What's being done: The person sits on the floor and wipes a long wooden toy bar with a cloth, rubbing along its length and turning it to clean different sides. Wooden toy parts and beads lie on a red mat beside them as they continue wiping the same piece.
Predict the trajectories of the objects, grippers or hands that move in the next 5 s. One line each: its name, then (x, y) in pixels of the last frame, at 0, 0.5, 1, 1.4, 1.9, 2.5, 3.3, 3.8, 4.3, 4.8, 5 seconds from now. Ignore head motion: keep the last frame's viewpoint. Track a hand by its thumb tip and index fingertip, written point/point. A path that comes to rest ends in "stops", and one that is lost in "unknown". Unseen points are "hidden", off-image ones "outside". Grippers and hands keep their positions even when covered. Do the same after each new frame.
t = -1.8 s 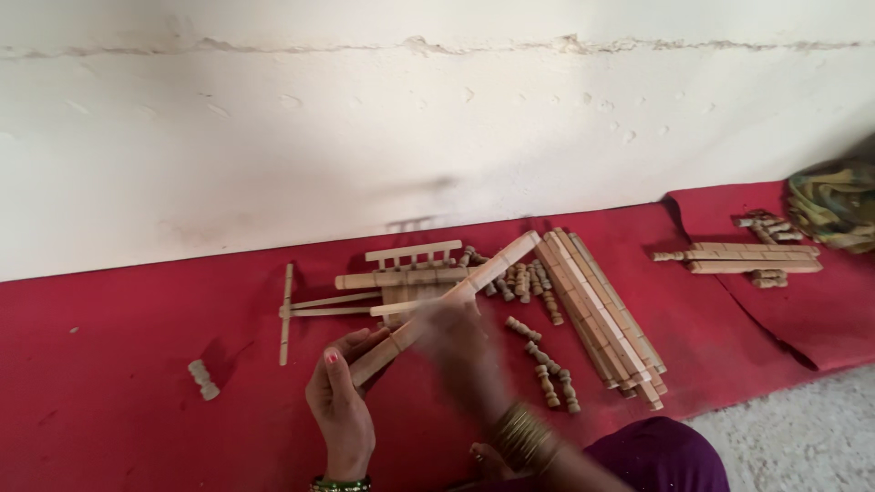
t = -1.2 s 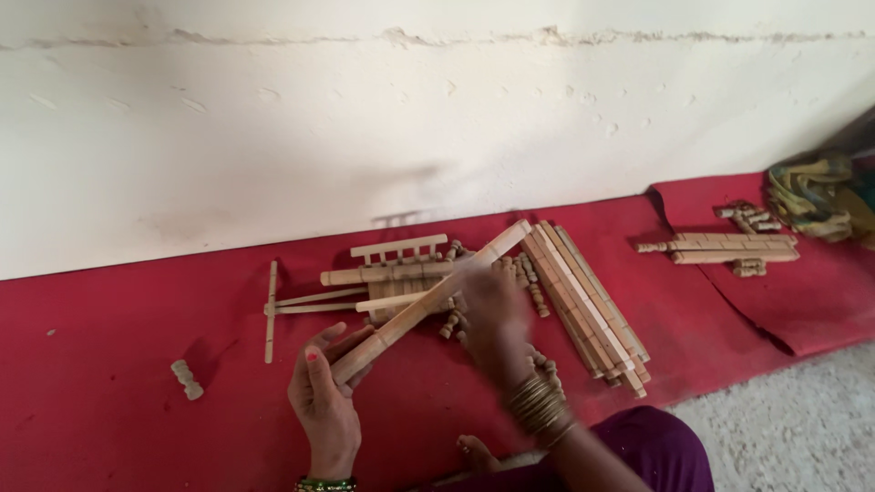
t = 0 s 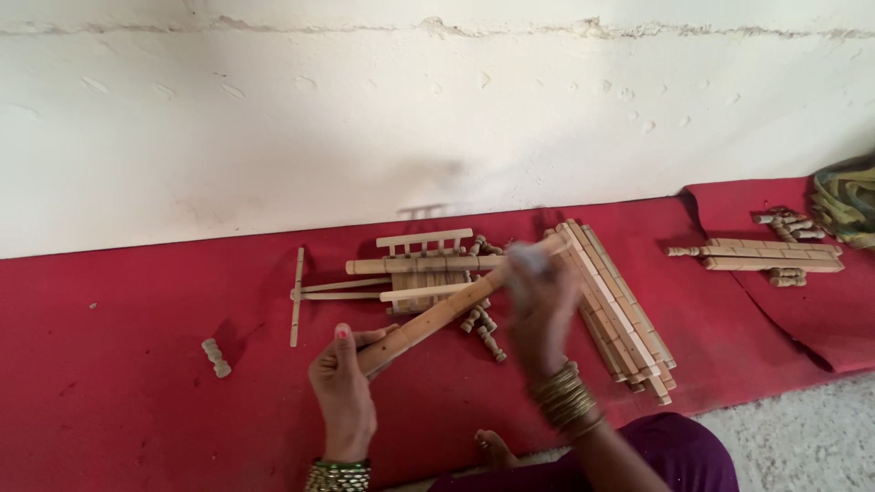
tan grooved wooden bar: (462, 303) (463, 307) (454, 297) (449, 308) (459, 291) (457, 286) (461, 297) (467, 302) (449, 309) (460, 297) (467, 303)
small grey-white cloth: (526, 267) (529, 265) (450, 293) (565, 241) (588, 242) (378, 360) (426, 313) (383, 348) (562, 255) (491, 277) (365, 343)
left hand: (344, 328)/(377, 337) (348, 332)/(383, 343) (337, 345)/(364, 349) (325, 339)/(355, 331) (332, 331)/(364, 326) (347, 341)/(374, 320) (353, 346)/(379, 328) (352, 344)/(382, 325) (347, 340)/(369, 325) (344, 331)/(379, 326) (349, 336)/(381, 326)
right hand: (508, 271)/(503, 265) (520, 262)/(503, 255) (453, 306)/(445, 303) (553, 256)/(553, 236) (567, 255)/(569, 239) (397, 361)/(388, 347) (446, 323)/(427, 311) (405, 362)/(396, 360) (561, 260)/(556, 246) (504, 294)/(484, 280) (396, 351)/(376, 342)

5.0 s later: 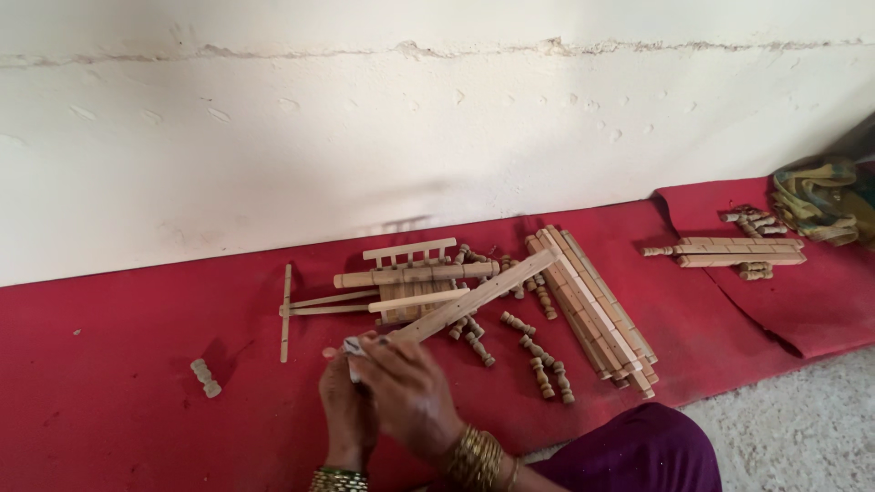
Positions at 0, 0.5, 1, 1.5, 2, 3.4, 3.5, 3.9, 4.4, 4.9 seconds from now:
tan grooved wooden bar: (454, 310) (448, 316) (420, 320) (409, 270) (398, 294) (389, 299) stops
pale grooved wooden bar: (593, 298) (593, 298) (593, 298) (593, 298) (593, 298) (423, 332) (427, 337) (406, 352) (420, 347) (407, 330)
small grey-white cloth: (355, 354) (497, 277) (469, 290) (465, 261) (451, 275) (451, 322) (447, 326) (488, 314) (432, 329) (488, 284)
left hand: (339, 349)/(371, 338) (336, 347)/(373, 346) (292, 346)/(330, 350) (260, 352)/(290, 333) (269, 363)/(290, 344) (293, 354)/(340, 331) (307, 351)/(346, 341) (333, 370)/(359, 362) (360, 373)/(380, 351) (316, 377)/(361, 344)
right hand: (386, 360)/(366, 352) (502, 282)/(489, 281) (476, 297)/(456, 288) (462, 266)/(452, 251) (446, 282)/(431, 263) (452, 330)/(440, 313) (455, 335)/(436, 317) (490, 299)/(479, 289) (433, 330)/(422, 323) (475, 283)/(479, 276)

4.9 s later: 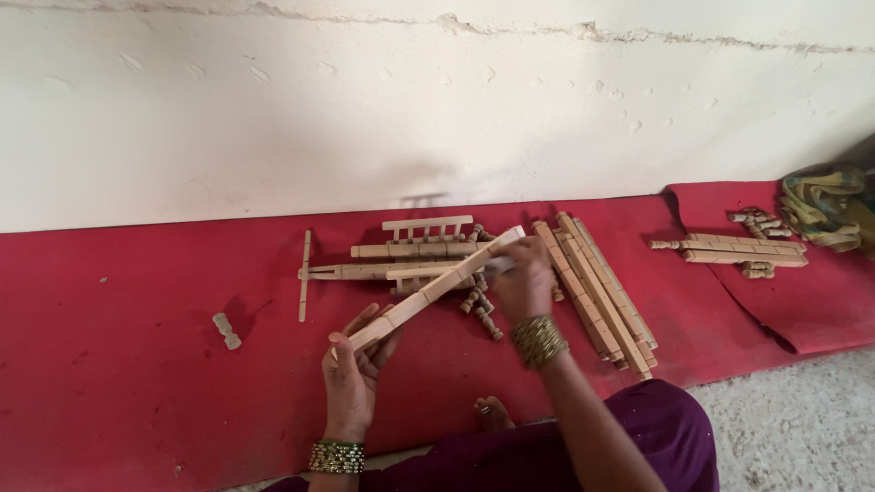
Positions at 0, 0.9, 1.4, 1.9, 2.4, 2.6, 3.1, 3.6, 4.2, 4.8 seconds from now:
pale grooved wooden bar: (428, 294) (438, 300) (440, 297) (451, 300) (444, 307) (445, 305) (448, 303) (454, 299) (447, 299) (442, 296)
small grey-white cloth: (500, 264) (469, 274) (407, 312) (383, 339) (541, 251) (550, 253) (570, 259) (507, 273) (546, 251) (457, 289)
left hand: (335, 335)/(377, 310) (338, 335)/(381, 314) (319, 337)/(368, 323) (344, 343)/(386, 325) (321, 344)/(371, 323) (312, 337)/(367, 321) (340, 337)/(368, 328) (356, 330)/(385, 318) (319, 337)/(369, 321) (329, 339)/(371, 327)
right hand: (488, 262)/(492, 255) (458, 266)/(462, 263) (418, 326)/(409, 308) (411, 334)/(407, 325) (538, 254)/(540, 248) (546, 259)/(545, 246) (559, 268)/(561, 252) (499, 273)/(500, 266) (537, 247)/(535, 247) (469, 289)/(465, 290)

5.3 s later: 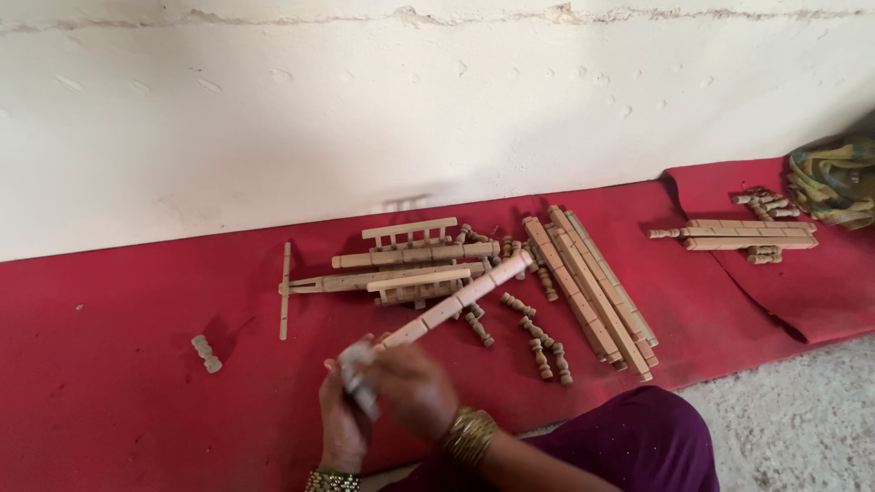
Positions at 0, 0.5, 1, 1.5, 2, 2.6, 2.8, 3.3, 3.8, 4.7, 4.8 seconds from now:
pale grooved wooden bar: (437, 314) (424, 313) (427, 301) (430, 314) (417, 320) (431, 313) (434, 319) (430, 313) (434, 313) (463, 305) (458, 301)
small grey-white cloth: (360, 374) (508, 262) (431, 302) (539, 249) (516, 260) (476, 272) (517, 254) (452, 287) (376, 352) (382, 362) (412, 326)
left hand: (322, 359)/(364, 341) (311, 358)/(360, 335) (316, 359)/(361, 339) (315, 353)/(371, 342) (331, 352)/(362, 342) (328, 362)/(368, 344) (333, 359)/(375, 341) (322, 360)/(364, 343) (317, 347)/(361, 329) (343, 323)/(387, 316) (332, 324)/(377, 315)
right hand: (379, 363)/(375, 364) (502, 263)/(507, 268) (445, 301)/(436, 293) (533, 259)/(537, 245) (511, 262)/(515, 248) (471, 291)/(477, 275) (516, 256)/(509, 251) (461, 292)/(458, 287) (402, 335)/(391, 329) (392, 349)/(384, 335) (417, 324)/(411, 313)

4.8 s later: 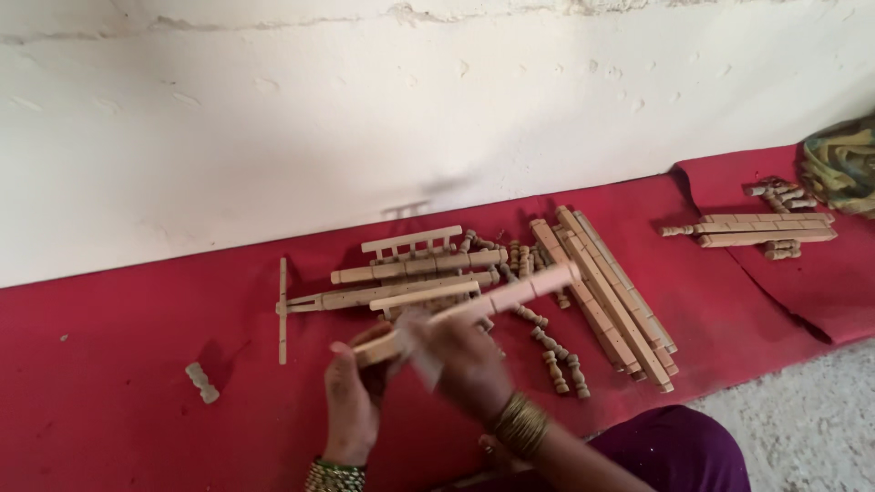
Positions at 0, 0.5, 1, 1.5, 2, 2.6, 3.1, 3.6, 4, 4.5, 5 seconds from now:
pale grooved wooden bar: (465, 314) (446, 307) (426, 310) (441, 307) (439, 308) (462, 307) (447, 313) (449, 303) (452, 307) (439, 312) (449, 306)
small grey-white cloth: (418, 343) (434, 327) (533, 260) (463, 300) (576, 249) (394, 376) (539, 258) (493, 283) (408, 353) (546, 252) (584, 243)
left hand: (333, 346)/(380, 332) (329, 353)/(374, 333) (292, 354)/(347, 330) (315, 357)/(365, 334) (303, 345)/(358, 333) (351, 350)/(391, 341) (327, 355)/(374, 335) (322, 359)/(368, 337) (334, 360)/(379, 338) (309, 356)/(359, 339) (319, 339)/(369, 336)
right hand: (423, 340)/(416, 329) (439, 322)/(436, 308) (527, 261)/(529, 245) (465, 297)/(461, 276) (562, 257)/(562, 234) (410, 357)/(408, 336) (522, 257)/(531, 247) (499, 280)/(496, 257) (422, 348)/(420, 335) (535, 254)/(542, 240) (568, 254)/(571, 228)

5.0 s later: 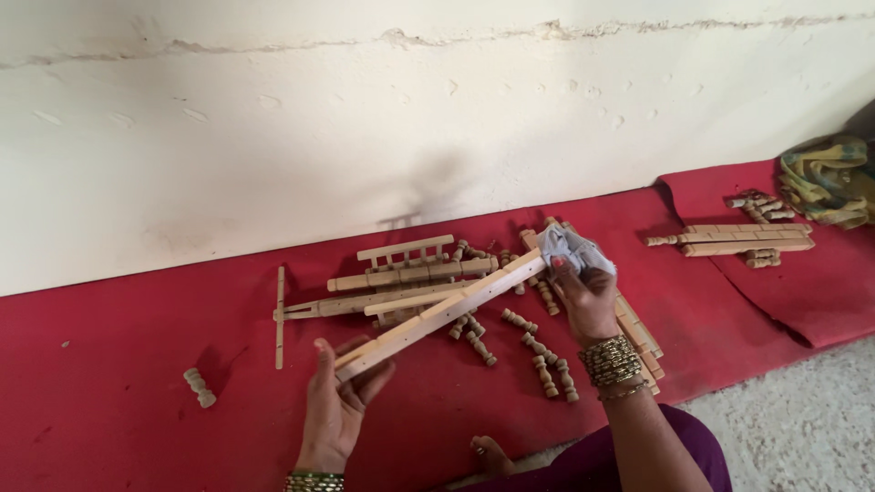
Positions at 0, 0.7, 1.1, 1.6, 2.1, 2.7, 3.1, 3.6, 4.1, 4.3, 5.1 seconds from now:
pale grooved wooden bar: (442, 313) (455, 316) (440, 315) (426, 315) (459, 312) (450, 313) (432, 311) (445, 304) (449, 325) (447, 319) (428, 313)
small grey-white cloth: (571, 251) (409, 358) (492, 287) (500, 278) (386, 382) (399, 371) (517, 266) (581, 248) (405, 360) (438, 316) (488, 278)
left hand: (316, 344)/(365, 342) (351, 355)/(374, 345) (339, 350)/(372, 343) (312, 356)/(353, 341) (342, 361)/(379, 340) (329, 360)/(373, 336) (309, 356)/(357, 339) (317, 342)/(355, 336) (354, 353)/(383, 350) (338, 355)/(371, 348) (323, 355)/(359, 343)
right hand: (556, 262)/(559, 237) (412, 353)/(403, 335) (486, 300)/(482, 273) (498, 286)/(495, 263) (399, 370)/(392, 350) (404, 363)/(402, 341) (512, 268)/(515, 264) (567, 255)/(569, 233) (407, 350)/(400, 336) (451, 313)/(446, 307) (498, 286)/(484, 274)

